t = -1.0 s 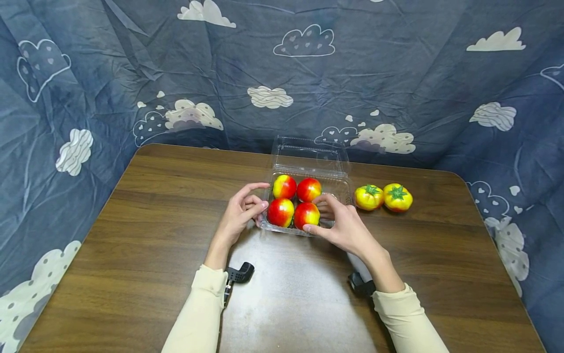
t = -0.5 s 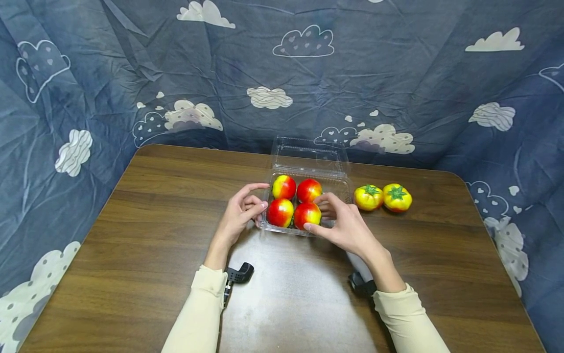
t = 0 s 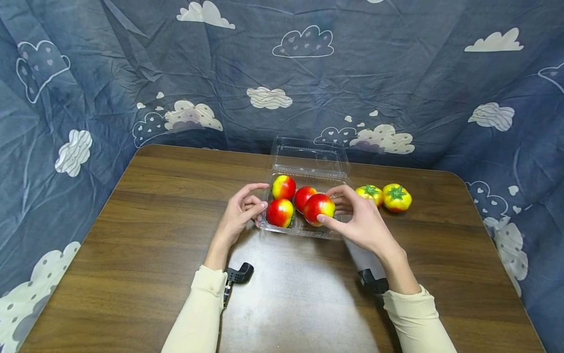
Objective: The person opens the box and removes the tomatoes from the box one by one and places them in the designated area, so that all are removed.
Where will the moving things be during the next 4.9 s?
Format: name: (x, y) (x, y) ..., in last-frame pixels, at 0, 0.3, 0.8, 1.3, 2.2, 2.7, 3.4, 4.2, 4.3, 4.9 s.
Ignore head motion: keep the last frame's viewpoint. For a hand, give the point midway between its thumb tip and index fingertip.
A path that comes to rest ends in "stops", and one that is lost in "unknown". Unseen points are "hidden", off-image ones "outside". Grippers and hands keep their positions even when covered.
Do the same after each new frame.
red and yellow tomato: (319, 210) (326, 206) (335, 197) (350, 192) (374, 186) (387, 184) (424, 183) (443, 191) (443, 193) (437, 200)
right hand: (330, 207) (337, 203) (344, 193) (352, 189) (373, 182) (387, 179) (425, 176) (445, 183) (445, 185) (440, 193)

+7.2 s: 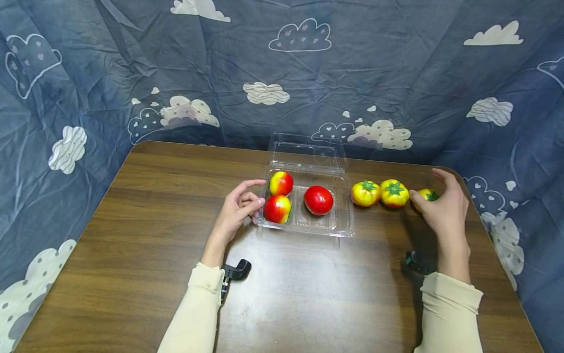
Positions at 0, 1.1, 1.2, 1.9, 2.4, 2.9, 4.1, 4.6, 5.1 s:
red and yellow tomato: (318, 200) (318, 200) (318, 200) (318, 200) (318, 200) (318, 201) (321, 198) (329, 192) (330, 189)
right hand: (430, 179) (388, 177) (383, 178) (358, 182) (331, 195) (322, 202) (327, 197) (336, 191) (336, 189)

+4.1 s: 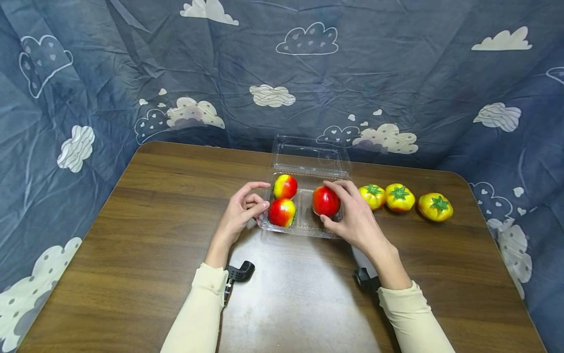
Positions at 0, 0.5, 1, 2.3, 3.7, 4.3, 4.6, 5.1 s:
red and yellow tomato: (326, 201) (334, 195) (336, 192) (341, 192) (376, 199) (379, 217) (377, 221) (377, 224)
right hand: (332, 200) (341, 194) (341, 191) (345, 192) (379, 199) (383, 215) (381, 220) (380, 223)

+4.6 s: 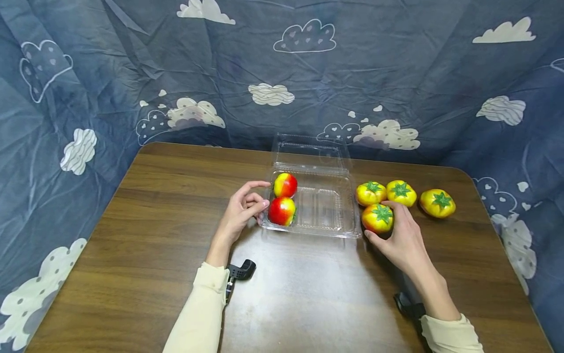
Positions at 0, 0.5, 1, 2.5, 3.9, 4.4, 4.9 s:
right hand: (382, 218) (381, 220) (385, 219) (361, 195) (296, 205) (292, 210) (293, 210)

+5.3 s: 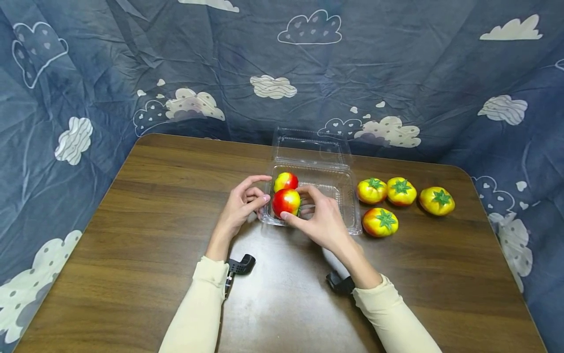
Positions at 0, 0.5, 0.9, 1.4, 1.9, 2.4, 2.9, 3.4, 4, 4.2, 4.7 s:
red and yellow tomato: (286, 203) (299, 199) (304, 199) (306, 200) (311, 202) (315, 201) (324, 200) (361, 204) (412, 205) (425, 208) (416, 218)
right hand: (297, 204) (310, 198) (311, 198) (311, 200) (313, 201) (317, 199) (327, 199) (362, 201) (414, 200) (425, 203) (416, 212)

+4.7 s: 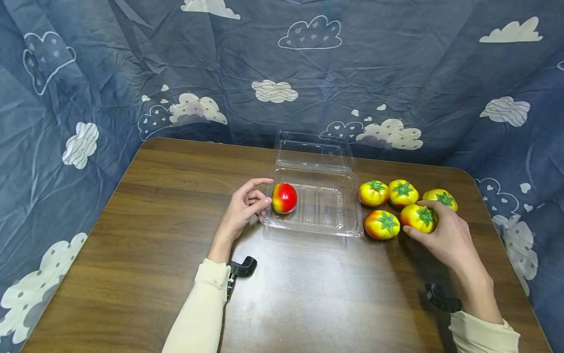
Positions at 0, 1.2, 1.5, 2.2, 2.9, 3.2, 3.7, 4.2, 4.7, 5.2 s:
right hand: (417, 214) (413, 220) (414, 218) (417, 207) (385, 194) (359, 186) (320, 175) (302, 176) (290, 191) (291, 199)

